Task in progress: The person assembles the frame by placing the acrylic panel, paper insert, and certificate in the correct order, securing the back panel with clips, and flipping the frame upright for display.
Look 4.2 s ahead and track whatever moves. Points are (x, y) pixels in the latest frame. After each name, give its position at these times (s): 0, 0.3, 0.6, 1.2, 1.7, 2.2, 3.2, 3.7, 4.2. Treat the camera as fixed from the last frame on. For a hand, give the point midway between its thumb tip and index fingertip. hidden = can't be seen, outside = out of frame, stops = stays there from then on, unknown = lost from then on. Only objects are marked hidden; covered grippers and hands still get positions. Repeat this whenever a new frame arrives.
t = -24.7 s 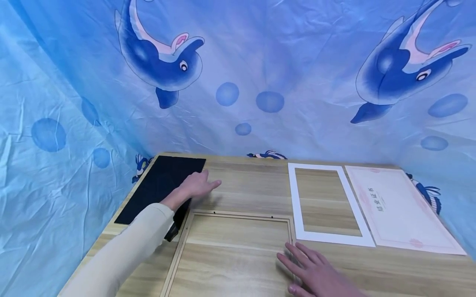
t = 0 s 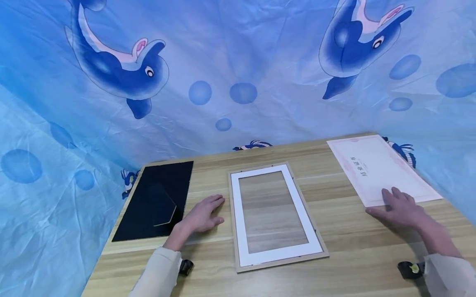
pink certificate: (379, 169) (377, 169) (376, 168) (375, 169) (374, 171) (374, 170) (360, 171) (353, 172) hidden
right hand: (375, 200) (373, 199) (372, 199) (380, 193) (393, 190) (399, 189) unknown

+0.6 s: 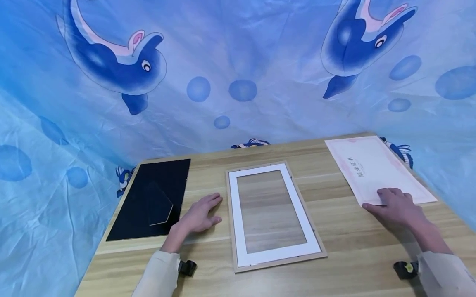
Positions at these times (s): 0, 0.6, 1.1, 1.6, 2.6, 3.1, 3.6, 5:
pink certificate: (376, 169) (375, 170) (373, 171) (373, 170) (359, 171) (352, 172) hidden (308, 137)
right hand: (371, 199) (378, 194) (391, 191) (397, 189) unknown

